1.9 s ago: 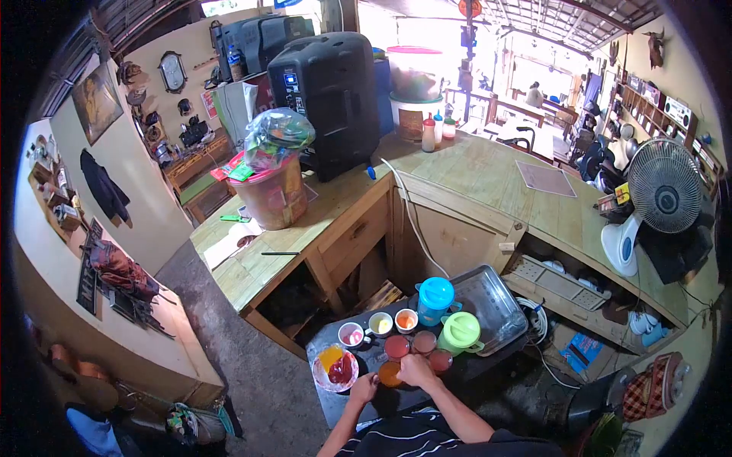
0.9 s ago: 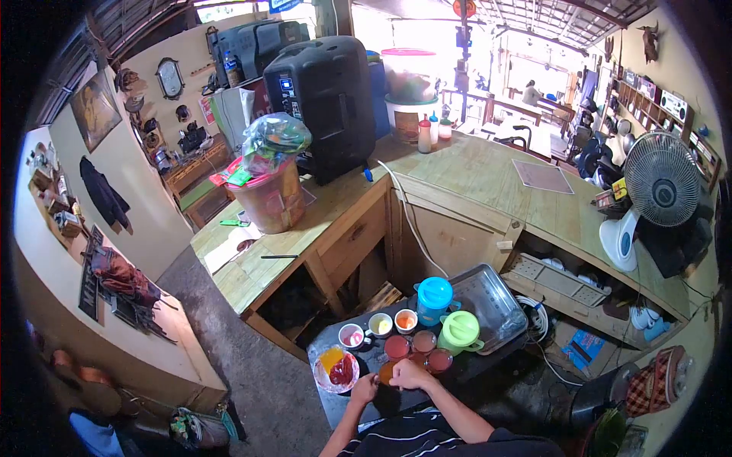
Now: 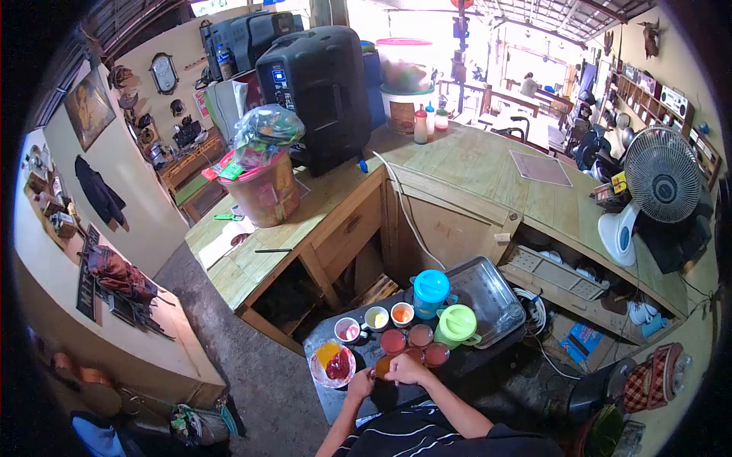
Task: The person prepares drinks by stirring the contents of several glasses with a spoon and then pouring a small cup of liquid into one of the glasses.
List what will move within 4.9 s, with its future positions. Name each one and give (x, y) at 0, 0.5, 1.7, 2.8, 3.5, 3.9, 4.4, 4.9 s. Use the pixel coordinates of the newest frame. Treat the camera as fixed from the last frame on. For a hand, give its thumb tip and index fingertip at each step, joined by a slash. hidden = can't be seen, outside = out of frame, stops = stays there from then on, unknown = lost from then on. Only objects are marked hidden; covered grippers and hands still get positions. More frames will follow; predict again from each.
metal spoon: (384, 374) (390, 368) (387, 370) (391, 372) (397, 366) (395, 367) (389, 373) (389, 369)

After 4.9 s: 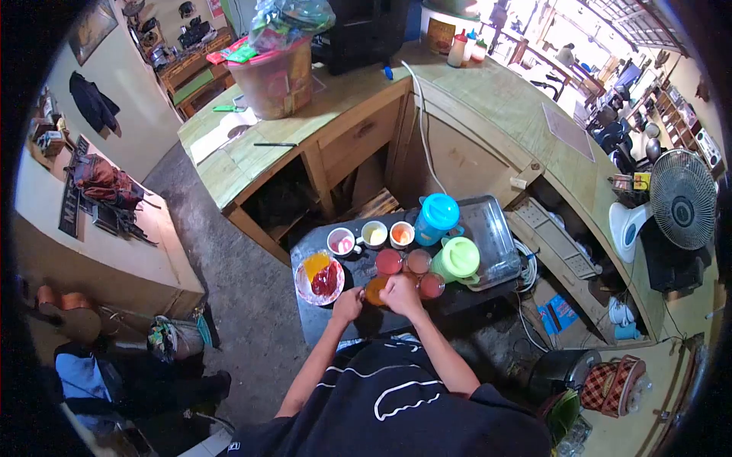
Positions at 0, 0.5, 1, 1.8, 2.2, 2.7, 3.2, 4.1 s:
right hand: (383, 293)/(388, 293) (390, 291)/(397, 291) (381, 305)/(389, 304) (380, 307)/(389, 308) (378, 305)/(385, 307) (384, 291)/(392, 294) (389, 289)/(397, 293) (390, 286)/(398, 288)

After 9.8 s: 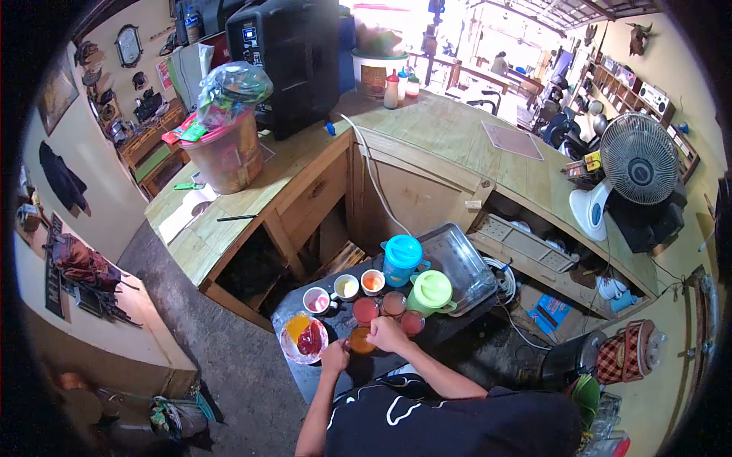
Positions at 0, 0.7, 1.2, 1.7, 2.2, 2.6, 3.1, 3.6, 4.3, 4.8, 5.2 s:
right hand: (369, 337)/(376, 336) (370, 352)/(376, 350) (363, 348)/(370, 344) (366, 338)/(372, 337) (372, 335)/(379, 336) (371, 342)/(379, 340) (368, 353)/(375, 350) (365, 349)/(372, 348) (371, 351)/(379, 347) stops

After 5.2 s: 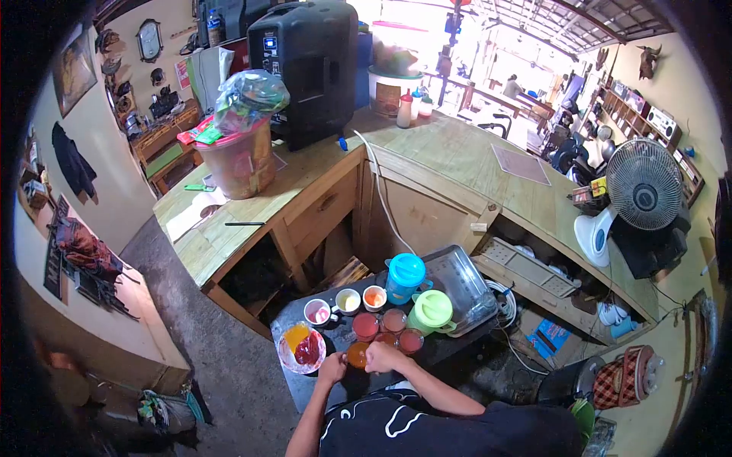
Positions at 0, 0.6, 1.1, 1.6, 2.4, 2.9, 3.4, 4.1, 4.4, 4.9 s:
right hand: (367, 368)/(375, 365) (361, 356)/(369, 358) (366, 349)/(375, 350) (368, 361)/(375, 359) (369, 355)/(375, 353) (366, 370)/(374, 367) (362, 372)/(368, 370) (369, 359)/(375, 356) (363, 353)/(371, 352) (367, 358)/(375, 356)

